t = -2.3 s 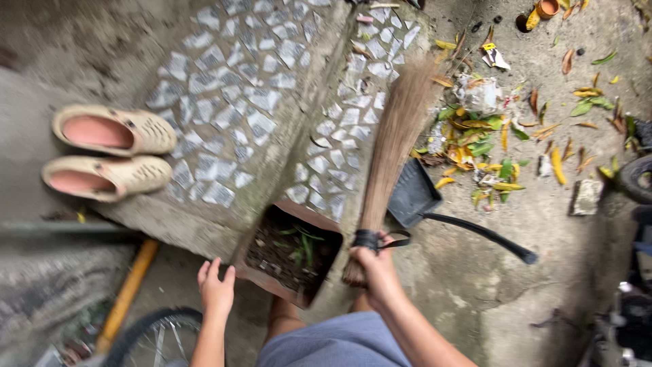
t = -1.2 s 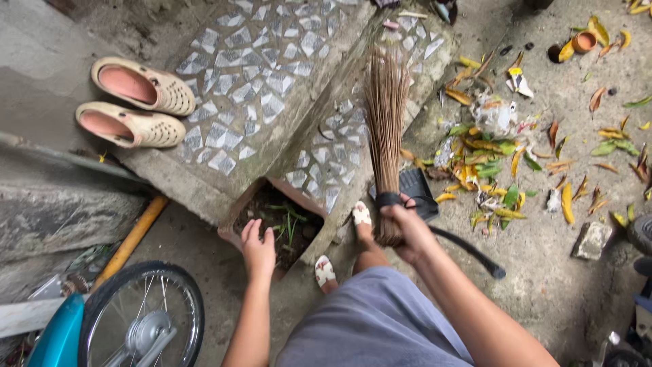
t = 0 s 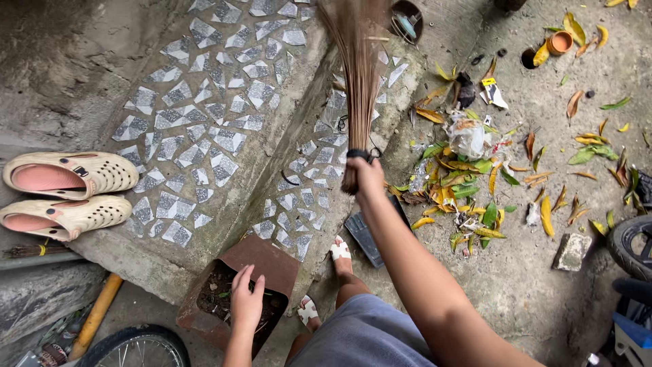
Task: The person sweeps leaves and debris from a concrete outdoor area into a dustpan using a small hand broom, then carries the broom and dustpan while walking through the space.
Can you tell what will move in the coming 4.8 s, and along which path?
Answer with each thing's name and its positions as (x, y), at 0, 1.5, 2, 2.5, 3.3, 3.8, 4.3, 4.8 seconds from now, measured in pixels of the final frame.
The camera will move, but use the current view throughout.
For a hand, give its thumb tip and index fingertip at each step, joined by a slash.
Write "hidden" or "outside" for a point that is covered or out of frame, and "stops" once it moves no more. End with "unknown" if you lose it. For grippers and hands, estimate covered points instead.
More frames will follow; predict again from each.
brown stick hand broom: (359, 87) (326, 285) (346, 296) (363, 295) (364, 257) (413, 232) (484, 201) (441, 164)
black long-handled dustpan: (375, 234) (375, 234) (375, 234) (375, 234) (396, 244) (391, 260) (412, 230) (415, 209)
left hand: (262, 278)/(253, 267) (283, 317)/(277, 301) (291, 326)/(289, 312) (383, 317)/(378, 310) (455, 325)/(452, 327) outside/(409, 353) (408, 344)/(401, 324) (386, 300)/(383, 284)
right hand: (348, 161)/(356, 154) (379, 339)/(376, 336) (392, 356)/(390, 342) (418, 349)/(412, 338) (415, 289)/(405, 270) (451, 299)/(443, 271) (488, 261)/(485, 248) (454, 217)/(453, 212)

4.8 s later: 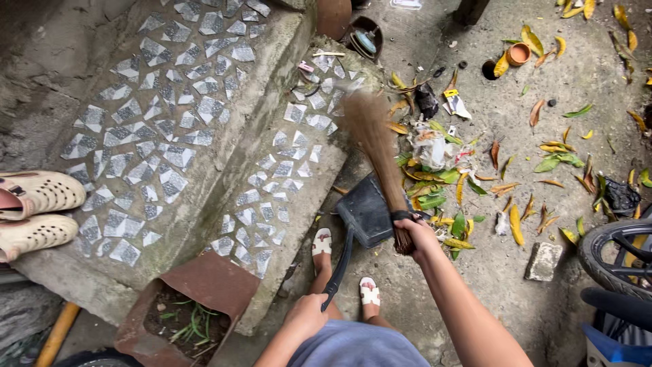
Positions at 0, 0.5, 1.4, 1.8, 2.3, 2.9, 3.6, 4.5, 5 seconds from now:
brown stick hand broom: (385, 168) (346, 146) (346, 101) (361, 98) (395, 143) (469, 186) (403, 324) (410, 316) (538, 213)
black long-handled dustpan: (367, 214) (354, 199) (361, 190) (360, 197) (367, 199) (377, 196) (418, 139) (353, 159) (367, 157)
pile of leaves and litter: (440, 178) (440, 178) (440, 178) (440, 178) (440, 178) (440, 178) (440, 178) (472, 179) (499, 161)
left hand: (326, 308)/(326, 292) (306, 289)/(311, 274) (311, 289)/(314, 273) (319, 288)/(321, 273) (321, 294)/(322, 278) (334, 302)/(334, 284) (401, 299)/(394, 279) (348, 358)/(343, 345) (365, 345)/(360, 335)
right hand: (397, 222)/(400, 216) (359, 195)/(362, 188) (340, 144)/(340, 148) (366, 141)/(366, 139) (400, 192)/(399, 190) (479, 264)/(470, 258) (432, 359)/outside (456, 360)/(450, 358) (530, 296)/(530, 284)

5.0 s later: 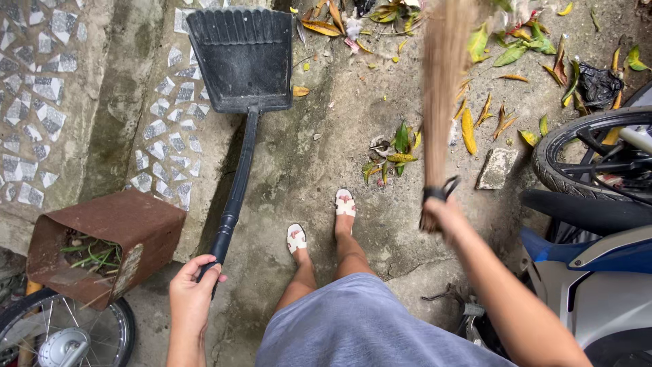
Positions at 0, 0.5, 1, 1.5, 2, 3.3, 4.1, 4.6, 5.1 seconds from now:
brown stick hand broom: (440, 114) (440, 155) (441, 275) (452, 110) (424, 219) outside outside outside (360, 78)
black long-handled dustpan: (246, 69) (268, 76) (327, 95) (366, 80) (371, 52) (396, 55) (340, 85) (320, 109) (316, 127)
pile of leaves and litter: (428, 61) (454, 65) (476, 75) (481, 53) outside outside outside outside outside
left hand: (218, 266)/(216, 257) (227, 250)/(226, 243) (265, 211)/(266, 208) (273, 143)/(275, 139) (279, 110)/(281, 108) (338, 138)/(337, 135) (321, 200)/(318, 197) (314, 208)/(310, 206) (311, 227)/(304, 223)
right hand: (425, 208)/(432, 196) (471, 181)/(468, 186) (458, 319)/(441, 324) (453, 147)/(434, 142) (422, 236)/(413, 233) (601, 57)/(576, 62) (519, 77)/(509, 85) outside/(582, 13) (396, 102)/(392, 113)

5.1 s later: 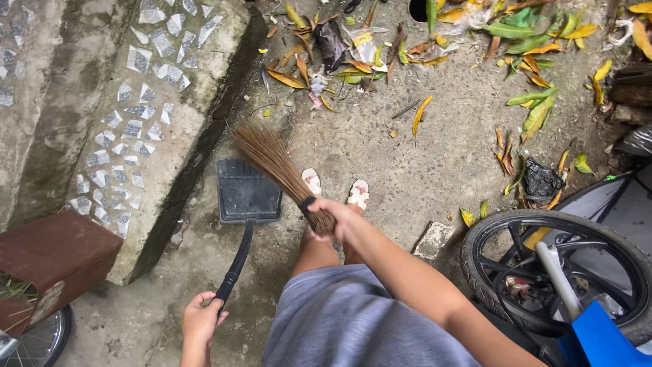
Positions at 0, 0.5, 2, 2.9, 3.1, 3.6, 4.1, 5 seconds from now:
brown stick hand broom: (283, 176) (394, 115) (360, 192) (455, 184) (532, 123) (406, 81) (284, 85) (513, 3)
black long-handled dustpan: (250, 196) (250, 179) (245, 190) (271, 154) (282, 146) (275, 127) (264, 93) (276, 81)
pile of leaves and litter: (448, 41) (491, 20) (543, 66) (543, 66) (565, 55) (545, 4) (545, 4) outside
left hand: (220, 301)/(216, 294) (217, 290)/(215, 284) (187, 283)/(182, 281) (207, 242)/(205, 240) (206, 236)/(203, 234) (205, 209)/(204, 205) (216, 159)/(214, 157) (224, 152)/(220, 147)
right hand: (312, 207)/(310, 212) (365, 187)/(370, 184) (375, 263)/(371, 265) (484, 217)/(477, 221) (486, 179)/(482, 185) (425, 119)/(413, 129) (325, 118)/(323, 129) (504, 42)/(498, 52)

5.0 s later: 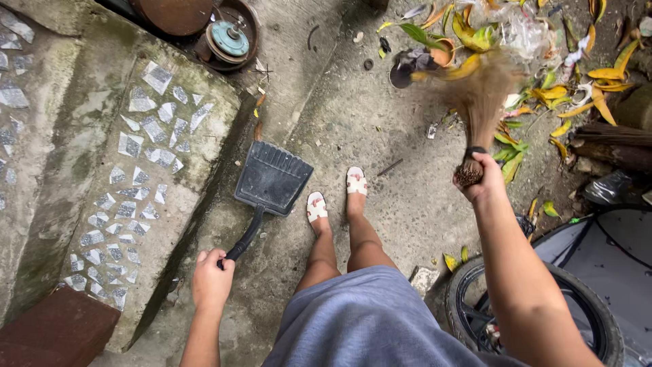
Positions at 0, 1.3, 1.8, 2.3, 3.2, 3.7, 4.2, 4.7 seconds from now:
brown stick hand broom: (481, 117) (459, 84) (288, 177) (303, 138) (460, 90) outside outside outside
black long-handled dustpan: (271, 183) (278, 179) (281, 202) (276, 195) (299, 98) (265, 26) (254, 7) (252, 8)
pile of leaves and litter: (530, 71) (552, 67) (545, 62) stops
small terracotta pot: (442, 51) (509, 31) stops
left hand: (227, 261)/(223, 254) (234, 262)/(227, 256) (219, 298)/(215, 294) (227, 295)/(224, 291) (230, 163)/(225, 160) (238, 87)/(230, 86) (231, 70)/(227, 71) (230, 67)/(225, 64)
right hand: (474, 152)/(470, 153) (460, 120)/(459, 124) (322, 209)/(316, 217) (328, 184)/(326, 187) (440, 125)/(436, 130) (302, 12)/(298, 27) (265, 22)/(266, 34) (296, 9)/(300, 20)

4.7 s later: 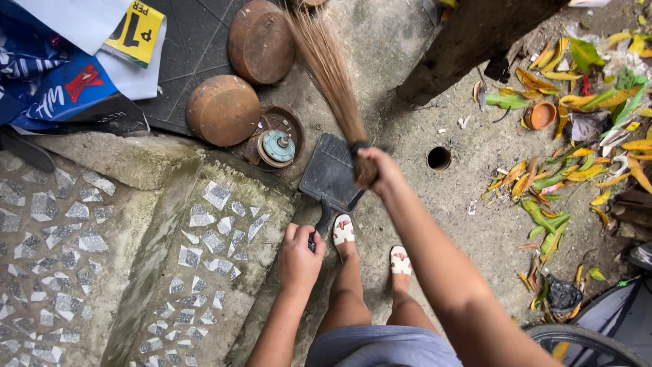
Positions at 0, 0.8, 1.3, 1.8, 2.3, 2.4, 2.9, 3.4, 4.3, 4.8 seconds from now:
brown stick hand broom: (338, 97) (564, 163) outside (611, 233) (544, 246) (566, 255) outside (592, 354) (575, 343) (593, 333)
black long-handled dustpan: (333, 176) (386, 190) (456, 189) (482, 202) (458, 215) (454, 218) (504, 250) (555, 270) (602, 237) (609, 229)
pile of leaves and litter: (570, 133) (607, 167) (620, 204) outside outside outside outside outside (628, 157) (628, 157)
crumpled black plastic bag: (561, 293) (561, 293) (561, 293) (561, 293) (561, 293) (561, 293) (561, 293) (561, 293) (561, 293) (612, 294)
left hand: (317, 234)/(311, 231) (315, 245)/(307, 247) (375, 227)/(368, 231) (403, 229)/(395, 231) (382, 235)/(373, 238) (383, 240)/(375, 247) (446, 241)/(436, 241) (499, 276)/(490, 274) (556, 245)/(551, 243) (570, 235)/(561, 232)
right hand: (362, 154)/(362, 155) (558, 201)/(543, 201) outside (592, 279)/(564, 264) (546, 257)/(524, 246) (562, 273)/(541, 262) outside outside outside/(539, 365) (570, 357)/(556, 356)

